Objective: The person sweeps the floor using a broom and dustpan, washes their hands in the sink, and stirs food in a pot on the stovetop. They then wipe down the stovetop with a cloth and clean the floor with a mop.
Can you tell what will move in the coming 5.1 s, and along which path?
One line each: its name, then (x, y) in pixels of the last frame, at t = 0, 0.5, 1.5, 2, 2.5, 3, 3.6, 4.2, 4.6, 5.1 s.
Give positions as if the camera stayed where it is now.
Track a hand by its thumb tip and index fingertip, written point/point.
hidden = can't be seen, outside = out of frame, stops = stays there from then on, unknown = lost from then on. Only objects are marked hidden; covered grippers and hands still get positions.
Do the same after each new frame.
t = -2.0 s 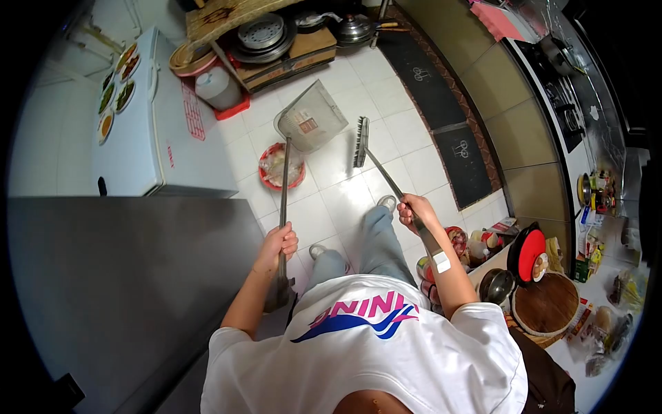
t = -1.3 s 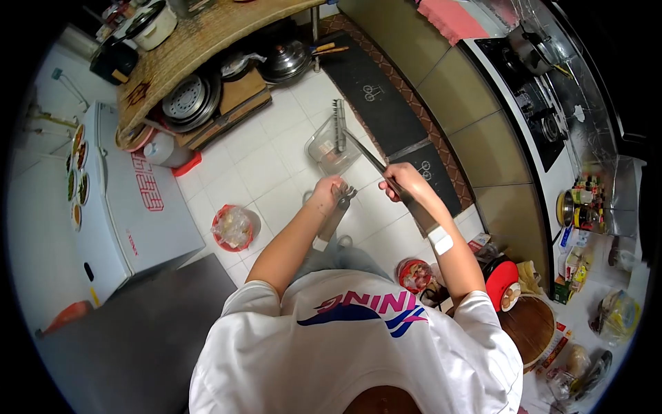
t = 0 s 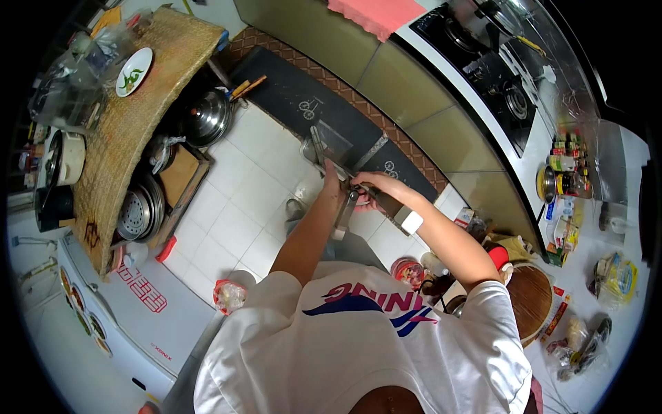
long-handled broom: (350, 178) (383, 203) (423, 291) (436, 318) (422, 326) (411, 343) (409, 355) (417, 353) (414, 349) (407, 344)
long-handled gray dustpan: (327, 150) (365, 188) (400, 276) (430, 306) (418, 318) (389, 344) (385, 353) (395, 349) (393, 343) (383, 341)
left hand: (328, 157)/(351, 161) (383, 190)/(390, 196) (426, 282)/(431, 291) (436, 308)/(439, 313) (424, 320)/(429, 321) (364, 358)/(373, 355) (357, 377)/(365, 372) (377, 372)/(384, 369) (377, 373)/(382, 368) (360, 381)/(370, 374)
right hand: (354, 179)/(353, 184) (392, 202)/(386, 205) (423, 306)/(427, 295) (439, 331)/(441, 320) (427, 335)/(429, 322) (421, 349)/(424, 338) (421, 360)/(425, 353) (423, 359)/(425, 351) (419, 355)/(420, 345) (415, 348)/(413, 340)

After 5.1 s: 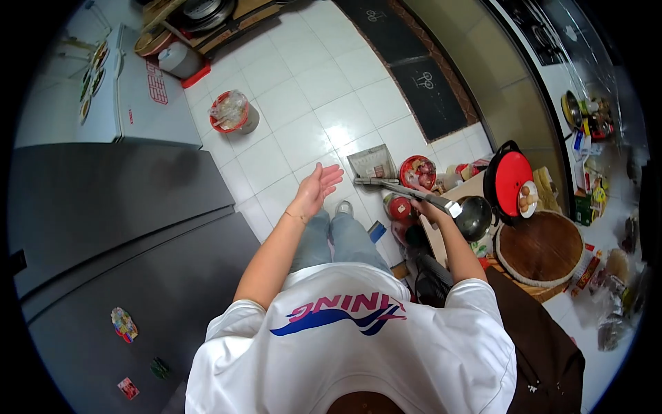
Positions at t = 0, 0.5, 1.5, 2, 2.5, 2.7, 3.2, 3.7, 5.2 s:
long-handled broom: (401, 189) (403, 187) (349, 186) (288, 252) (270, 297) (267, 308) (302, 339) (317, 354) outside
long-handled gray dustpan: (372, 165) (371, 163) (347, 171) (308, 200) (294, 235) (299, 245) (312, 251) (323, 262) (353, 336)
left hand: (320, 163)/(338, 168) (304, 171)/(319, 171) (224, 235)/(235, 227) (218, 298)/(224, 291) (226, 315)/(227, 309) (228, 321)/(229, 315) (254, 353)/(254, 347) (269, 371)/(270, 366) outside
right hand: (411, 201)/(412, 186) (417, 197)/(417, 183) (353, 195)/(349, 179) (287, 259)/(287, 247) (266, 309)/(266, 298) (263, 322)/(264, 311) (300, 351)/(298, 340) (318, 366)/(314, 355) outside

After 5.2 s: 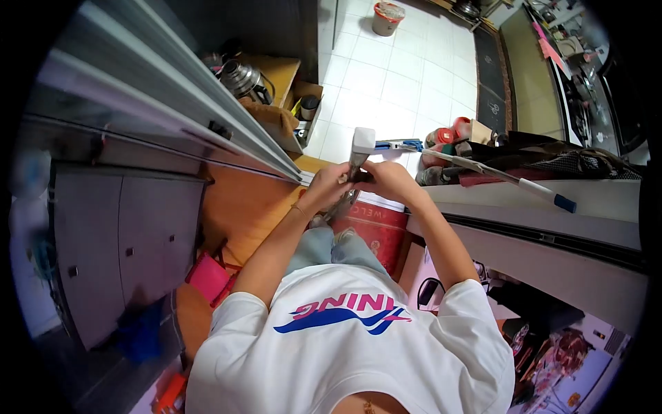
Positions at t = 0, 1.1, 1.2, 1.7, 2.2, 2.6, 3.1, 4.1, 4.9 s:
long-handled broom: (353, 174) (206, 237) (201, 234) (187, 220) (186, 212) (186, 213) (186, 213) hidden hidden
long-handled gray dustpan: (333, 205) (267, 228) (260, 225) (238, 219) (240, 224) (232, 221) (232, 221) hidden hidden
glass door with white bars: (171, 93) (158, 137) (155, 133) (159, 127) (160, 125) (154, 129) (140, 81) (140, 81) hidden
left hand: (354, 184)/(355, 173) (210, 238)/(207, 234) (203, 235)/(199, 232) (183, 212)/(174, 213) (182, 212)/(176, 212) (195, 214)/(192, 211) (319, 161)/(317, 161) (398, 22)/(392, 22) (460, 4)/(456, 4)
right hand: (358, 188)/(358, 168) (221, 225)/(210, 213) (213, 222)/(201, 210) (209, 216)/(203, 204) (213, 213)/(209, 203) (239, 212)/(238, 205) (356, 164)/(353, 156) (433, 42)/(435, 38) (478, 19)/(480, 18)

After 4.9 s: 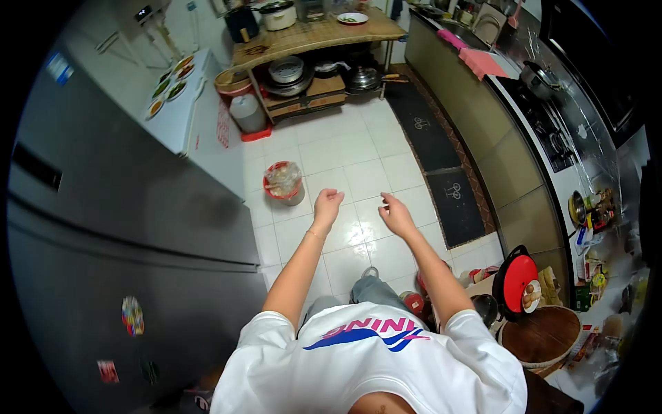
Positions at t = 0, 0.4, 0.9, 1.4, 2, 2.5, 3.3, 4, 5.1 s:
left hand: (341, 193)/(336, 191) (380, 118)/(379, 121) (425, 56)/(427, 61) (452, 37)/(454, 40) (461, 29)/(463, 32) (465, 34)/(467, 37) stops
right hand: (380, 208)/(383, 193) (409, 140)/(411, 132) (442, 83)/(444, 82) (464, 53)/(465, 53) (477, 41)/(478, 44) (485, 44)/(487, 48) (485, 44)/(485, 46) (484, 44)/(484, 48) (464, 33)/(464, 35)

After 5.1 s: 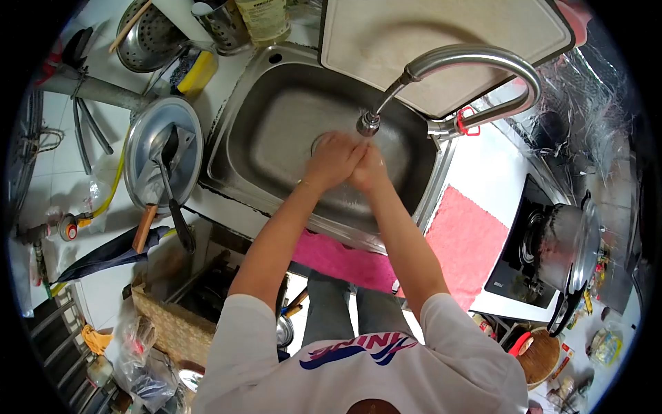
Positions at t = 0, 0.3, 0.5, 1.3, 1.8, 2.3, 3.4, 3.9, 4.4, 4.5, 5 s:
left hand: (363, 147)/(361, 133) (360, 136)/(358, 146) (357, 131)/(368, 139) (367, 140)/(363, 145) (349, 145)/(357, 141) (372, 157)/(372, 146) (371, 144)/(380, 168) (356, 184)/(343, 181) (382, 177)/(375, 177) (346, 193)/(338, 180) (358, 206)/(364, 181)
right hand: (338, 149)/(334, 143) (361, 145)/(351, 143) (368, 145)/(367, 137) (373, 168)/(374, 162) (365, 124)/(352, 129) (377, 129)/(366, 134) (384, 193)/(376, 194) (382, 195)/(379, 173) (423, 217)/(422, 196) (374, 200)/(371, 176) (387, 203)/(388, 184)

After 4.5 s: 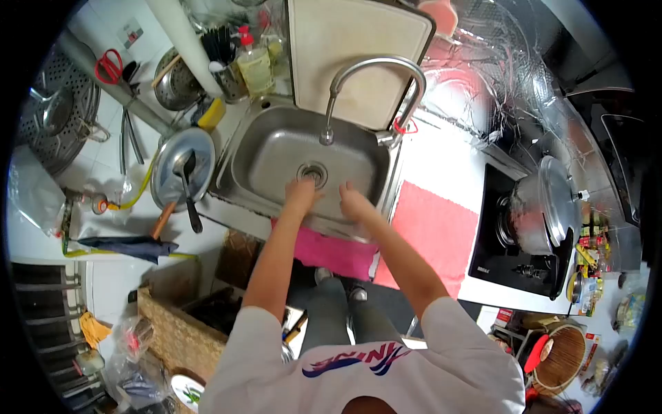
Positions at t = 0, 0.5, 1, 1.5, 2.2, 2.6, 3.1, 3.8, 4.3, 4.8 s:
pressure cooker lid with black handle: (558, 201) (558, 201) (558, 201) (558, 201) (558, 201) (555, 200) (556, 198) (550, 171) (547, 182) (538, 179)
ladle with yellow handle: (582, 254) (582, 254) (582, 254) (582, 254) (582, 254) (582, 254) (581, 250) (565, 221) (574, 252) (558, 231)
left hand: (318, 194)/(312, 186) (323, 193)/(324, 173) (315, 201)/(315, 185) (327, 188)/(322, 161) (498, 256)/(493, 240) (567, 277)/(550, 275) (563, 264)/(559, 267) (561, 264)/(558, 267) (556, 277)/(554, 281) (550, 274)/(548, 278)
right hand: (342, 199)/(337, 181) (350, 196)/(349, 182) (349, 202)/(347, 188) (368, 178)/(380, 148) (494, 286)/(505, 265) (558, 310)/(558, 302) (590, 267)/(596, 259) (578, 242)/(579, 242) (591, 266)/(592, 259) (573, 252)/(575, 249)

